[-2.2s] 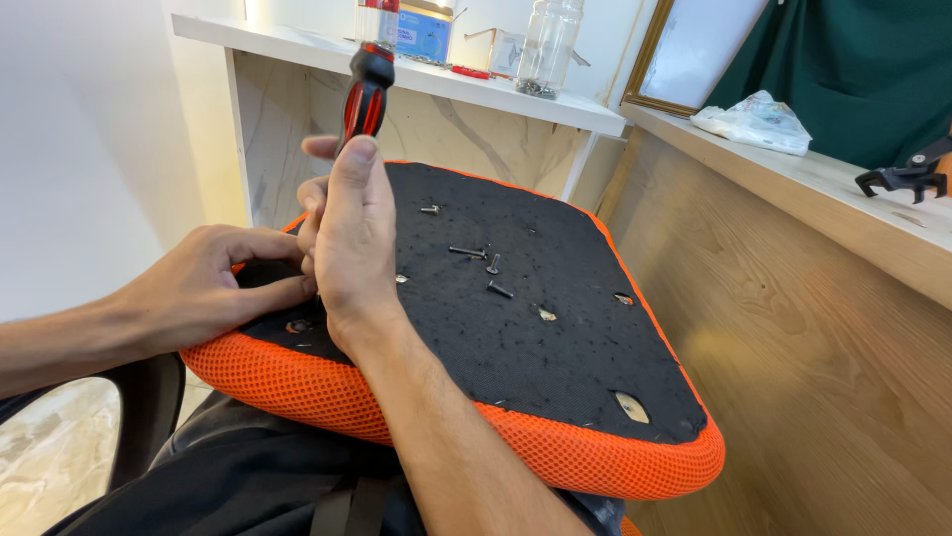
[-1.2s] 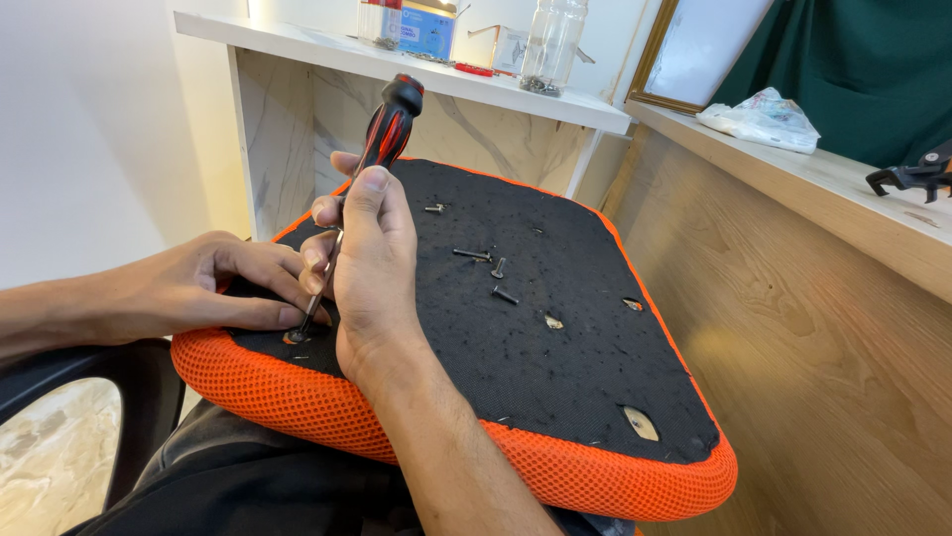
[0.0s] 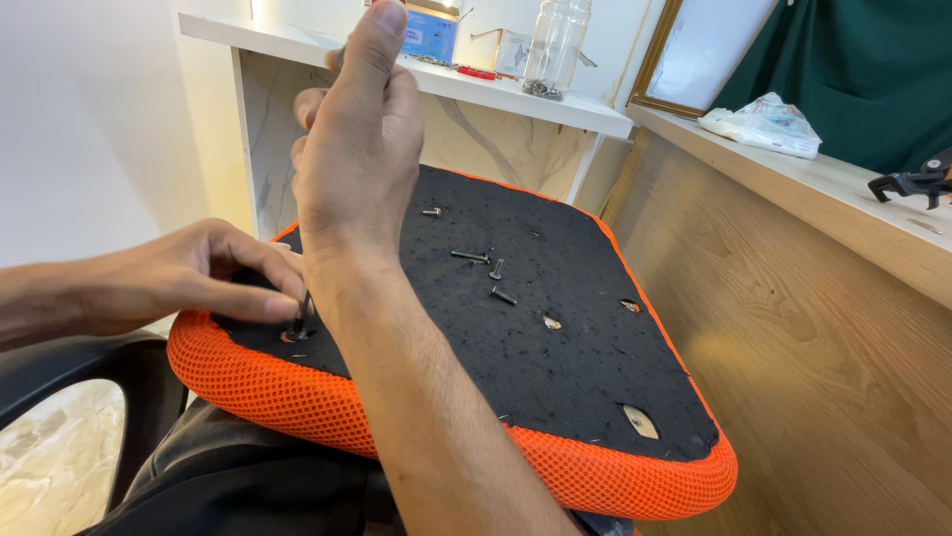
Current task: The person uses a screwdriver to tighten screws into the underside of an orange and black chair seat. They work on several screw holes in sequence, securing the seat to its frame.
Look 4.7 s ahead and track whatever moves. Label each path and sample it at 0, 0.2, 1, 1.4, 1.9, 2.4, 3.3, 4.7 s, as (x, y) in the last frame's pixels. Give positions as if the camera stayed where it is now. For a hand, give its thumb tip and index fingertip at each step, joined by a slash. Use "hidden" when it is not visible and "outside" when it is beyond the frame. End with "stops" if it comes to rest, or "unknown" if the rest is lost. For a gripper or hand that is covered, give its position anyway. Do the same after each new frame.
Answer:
red and black screwdriver: (336, 141) (316, 160) (350, 180) (359, 177) (364, 180) (340, 183) (329, 179) (341, 188)
dark metal screw: (296, 333) (286, 332) (318, 350) (319, 346) (292, 334) (291, 341) (284, 340) (283, 342)
left hand: (285, 312)/(296, 310) (281, 229)/(300, 222) (355, 281)/(337, 249) (339, 273)/(305, 249) (321, 260)/(325, 256) (311, 276)/(309, 271) (312, 275)/(317, 276) (309, 275)/(305, 278)
right hand: (396, 6)/(319, 72) (388, 5)/(304, 91) (402, 132)/(321, 145) (377, 130)/(353, 146) (403, 142)/(355, 162) (390, 146)/(329, 165) (372, 145)/(320, 168) (319, 181)/(335, 159)

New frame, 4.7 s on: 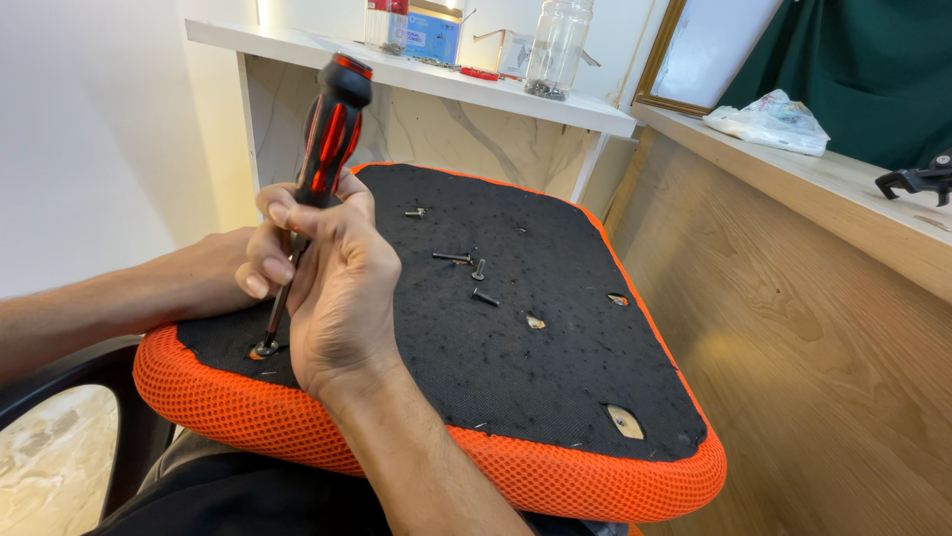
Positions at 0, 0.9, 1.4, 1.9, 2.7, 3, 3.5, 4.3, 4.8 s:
red and black screwdriver: (314, 194) (328, 203) (330, 204) (341, 208) (345, 210) (349, 209) (345, 207) (353, 209) (357, 215)
left hand: (297, 281)/(295, 284) (313, 282)/(309, 282) (310, 273)/(313, 281) (317, 279)/(312, 277) (324, 276)/(318, 268) (323, 276)/(324, 256) (317, 278)/(316, 267) (332, 275)/(325, 265) (331, 277)/(329, 253)
right hand: (287, 186)/(310, 164) (382, 161)/(300, 170) (377, 165)/(320, 177) (401, 170)/(348, 191) (411, 172)/(338, 190) (434, 166)/(339, 179) (345, 152)/(340, 201) (425, 168)/(335, 178) (431, 168)/(338, 176)

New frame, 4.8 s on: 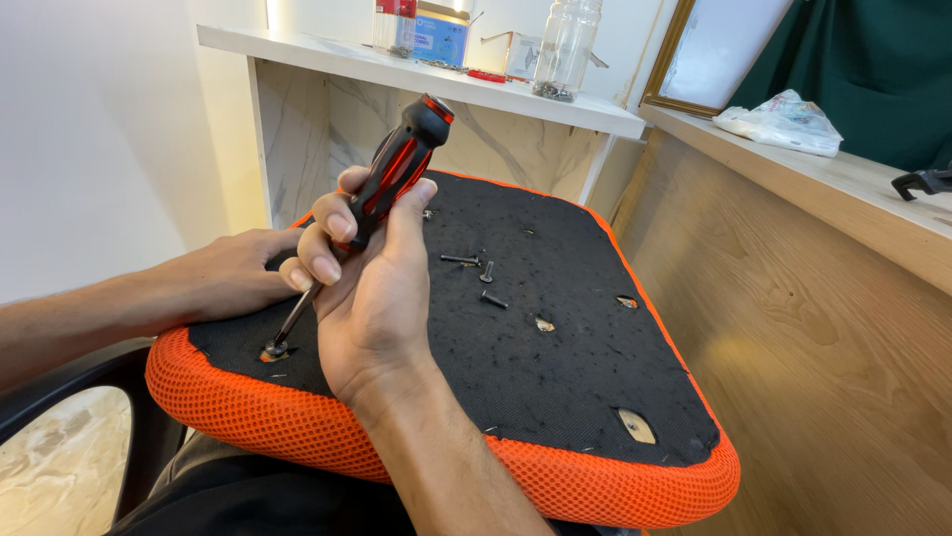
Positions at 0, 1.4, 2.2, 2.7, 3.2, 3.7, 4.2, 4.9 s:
red and black screwdriver: (366, 217) (369, 226) (388, 246) (395, 252) (423, 248) (464, 257) (434, 234) (322, 195)
left hand: (338, 278)/(335, 254) (339, 278)/(329, 256) (334, 279)/(326, 241) (261, 364)/(294, 345) (264, 364)/(258, 352) (263, 349)/(258, 344) (261, 354)/(270, 345) (264, 349)/(240, 342)
right hand: (440, 171)/(348, 179) (449, 186)/(372, 202) (465, 194)/(399, 200) (472, 198)/(406, 203) (490, 202)/(430, 206) (509, 201)/(463, 217) (487, 186)/(426, 187) (349, 129)/(298, 143)

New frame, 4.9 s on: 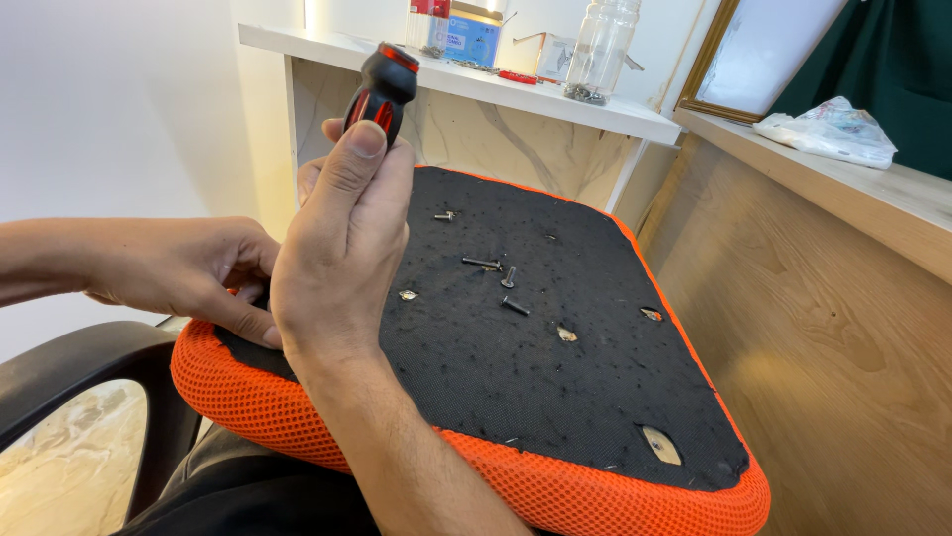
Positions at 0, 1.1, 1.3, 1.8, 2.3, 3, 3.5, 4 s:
red and black screwdriver: (348, 194) (341, 195) (350, 200) (370, 200) (378, 211) (376, 210) (365, 205) (367, 201)
left hand: (285, 345)/(262, 337) (299, 361)/(282, 345) (308, 362)/(299, 340) (308, 356)/(302, 337) (299, 364)/(282, 358) (292, 356)/(278, 353) (296, 355)/(267, 350) (272, 349)/(284, 341)
right hand: (378, 126)/(325, 140) (372, 173)/(333, 181) (417, 166)/(320, 166) (443, 158)/(356, 164) (457, 173)/(372, 195) (434, 167)/(362, 178) (429, 175)/(354, 184) (414, 161)/(362, 189)

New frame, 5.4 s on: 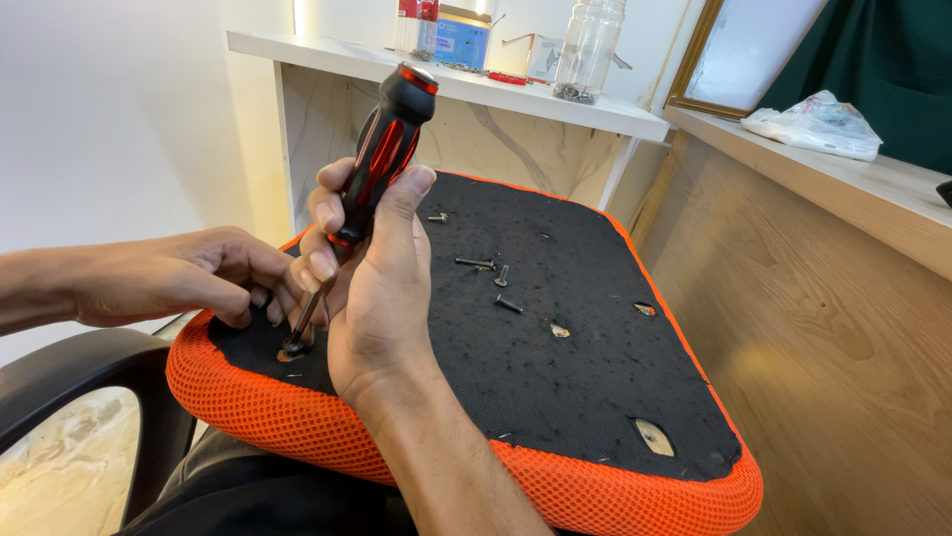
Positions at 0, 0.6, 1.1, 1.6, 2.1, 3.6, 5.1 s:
red and black screwdriver: (360, 205) (361, 204) (361, 204) (360, 205) (365, 206) (378, 217) (367, 212)
right hand: (436, 162)/(332, 176) (421, 166)/(349, 190) (437, 164)/(338, 173) (439, 162)/(349, 173) (433, 173)/(359, 184) (458, 172)/(381, 207) (442, 164)/(358, 166)

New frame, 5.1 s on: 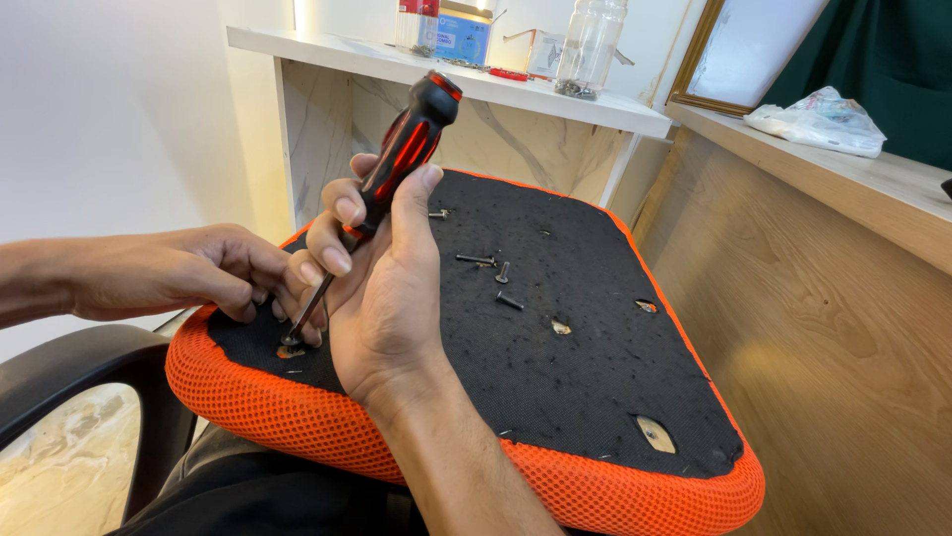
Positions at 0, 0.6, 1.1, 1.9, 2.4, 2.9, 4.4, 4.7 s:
red and black screwdriver: (369, 208) (320, 189) (342, 196) (339, 196) (348, 197) (348, 198) (360, 199) (360, 197)
left hand: (239, 318)/(298, 327) (258, 311)/(254, 314) (254, 310)/(253, 319) (258, 312)/(257, 313) (269, 334)/(288, 326) (268, 339)/(275, 315) (275, 347)/(297, 329) (274, 353)/(294, 334)
right hand: (445, 160)/(360, 163) (380, 141)/(321, 181) (425, 147)/(310, 166) (420, 153)/(315, 164) (427, 150)/(327, 173) (431, 151)/(325, 166) (431, 156)/(344, 178) (420, 158)/(353, 182)

